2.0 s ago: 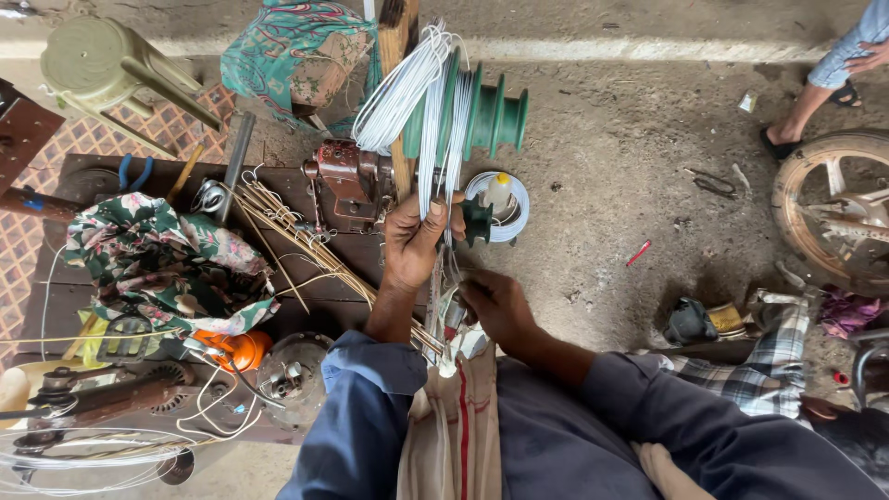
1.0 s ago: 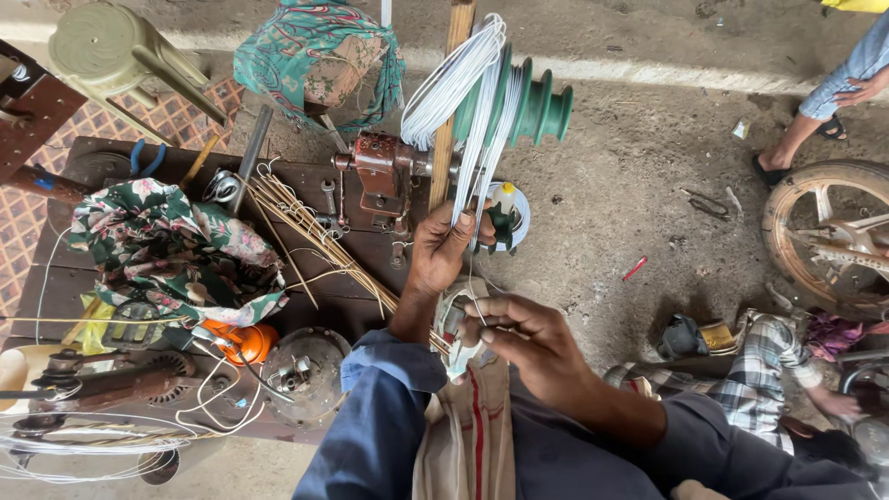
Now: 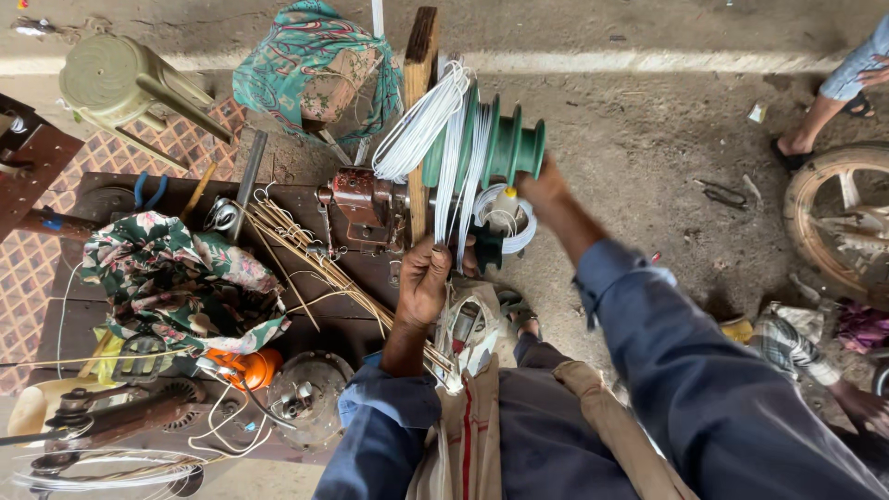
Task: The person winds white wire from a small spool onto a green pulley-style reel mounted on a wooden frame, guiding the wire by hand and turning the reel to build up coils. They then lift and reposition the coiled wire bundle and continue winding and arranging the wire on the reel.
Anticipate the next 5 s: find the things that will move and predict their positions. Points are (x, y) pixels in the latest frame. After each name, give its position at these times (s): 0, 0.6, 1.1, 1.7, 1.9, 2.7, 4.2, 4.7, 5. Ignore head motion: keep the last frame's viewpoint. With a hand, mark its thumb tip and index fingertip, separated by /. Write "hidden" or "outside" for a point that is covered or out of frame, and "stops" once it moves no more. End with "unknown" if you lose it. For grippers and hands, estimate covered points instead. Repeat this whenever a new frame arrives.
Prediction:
white wire strand: (511, 194) (480, 270) (454, 303) (514, 107) (481, 228) (521, 55) (558, 200) (519, 274) (478, 284)
right hand: (495, 165)/(499, 169) (491, 238)/(483, 255) (458, 323)/(467, 322) (496, 102)/(501, 106) (478, 217)/(473, 218) (500, 70)/(527, 69) (504, 113)/(520, 130) (485, 204)/(488, 214) (465, 264)/(472, 269)

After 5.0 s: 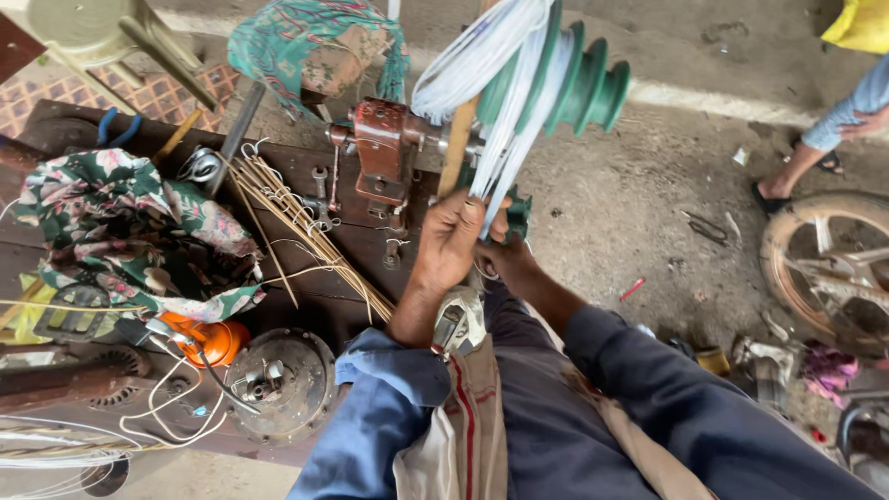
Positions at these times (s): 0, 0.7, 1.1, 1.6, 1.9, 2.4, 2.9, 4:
white wire strand: (483, 269) (499, 252) outside (479, 258) (519, 224) (544, 239) (524, 208) (494, 243)
right hand: (471, 246)/(478, 252) (509, 247)/(527, 235) outside (477, 274)/(481, 271) (544, 231)/(555, 219) (515, 173)/(508, 174) (560, 205)/(557, 189) (480, 307)/(476, 297)

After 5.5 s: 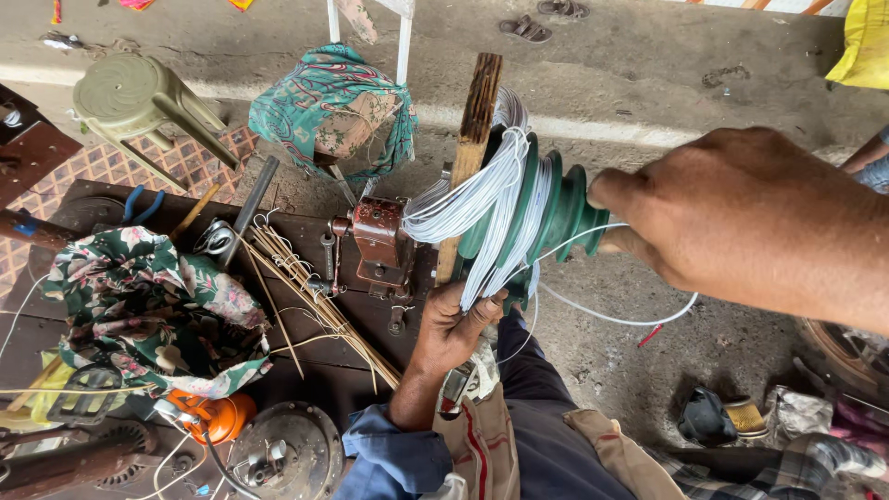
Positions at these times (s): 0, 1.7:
white wire strand: (586, 232) (541, 277)
right hand: (647, 254)/(640, 217) (540, 234)/(540, 217)

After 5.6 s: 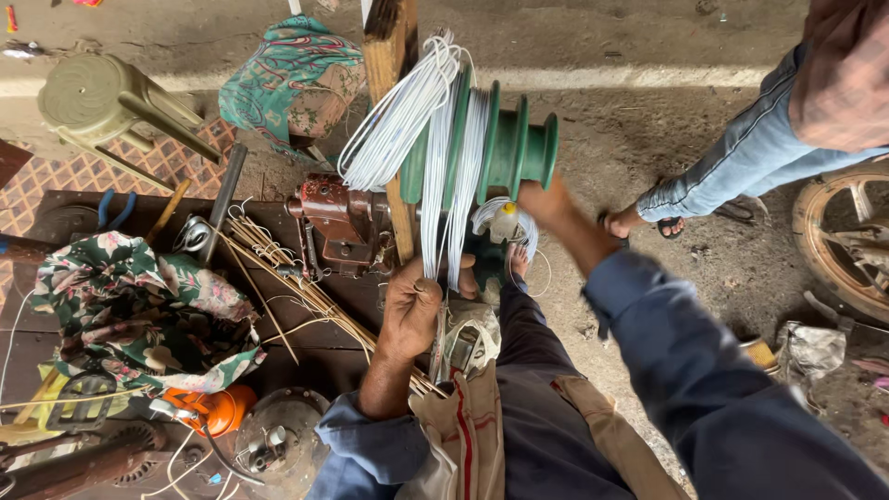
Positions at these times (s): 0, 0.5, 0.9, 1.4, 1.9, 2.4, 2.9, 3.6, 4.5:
white wire strand: (545, 271) (461, 285) (546, 204) (455, 328) (583, 193) (456, 319) (539, 207) (538, 202) (498, 203)
right hand: (506, 174)/(509, 175) (481, 293)/(494, 289) (505, 113)/(506, 119) (474, 329)/(492, 331) (496, 173)/(499, 157) (484, 326)/(491, 316) (484, 240)/(482, 221) (507, 115)/(515, 120) (518, 189)/(483, 209)

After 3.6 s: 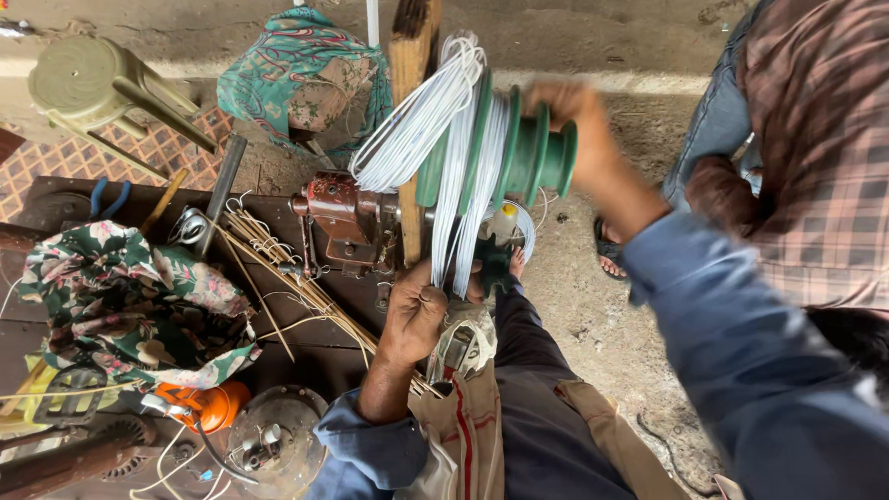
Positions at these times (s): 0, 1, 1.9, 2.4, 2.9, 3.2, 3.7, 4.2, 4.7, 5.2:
white wire strand: (542, 208) (499, 207) (542, 225) (581, 177) (455, 333) (447, 310) (480, 221) (491, 203) (458, 322) (553, 207)
right hand: (515, 121)/(522, 126) (520, 194)/(484, 212) (485, 270)/(485, 265) (525, 115)/(552, 105) (471, 353)/(476, 342) (480, 333)/(489, 315) (502, 212)/(515, 188) (491, 218)/(499, 225) (489, 302)/(509, 297) (500, 218)/(500, 213)

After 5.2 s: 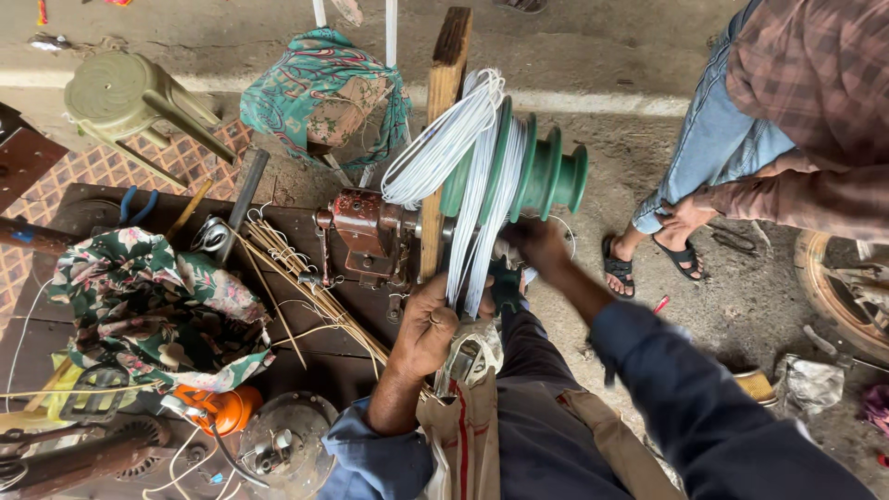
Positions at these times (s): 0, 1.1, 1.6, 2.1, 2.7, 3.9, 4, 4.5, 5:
green stepped reel on wooden frame with wire coils: (495, 167) (509, 153) (515, 168) (519, 211) (500, 183) (433, 281) (436, 282) (488, 309) (460, 287)
white wire strand: (563, 226) (594, 245) (564, 292) (576, 338) (579, 326) (577, 229) (577, 219) (526, 196) (551, 129)
left hand: (443, 320)/(485, 279) (489, 293)/(495, 290) (495, 291)/(499, 280) (501, 298)/(501, 282) (507, 292)/(498, 273) (457, 299)/(430, 292) (463, 317)/(446, 309) (462, 343)/(455, 331) (492, 291)/(468, 296)
right hand: (511, 236)/(510, 231) (552, 98)/(552, 115) (552, 163)/(554, 172) (532, 193)/(536, 201) (522, 214)/(516, 216) (493, 197)/(484, 207) (499, 197)/(488, 206) (507, 199)/(494, 202) (493, 170)/(488, 164)

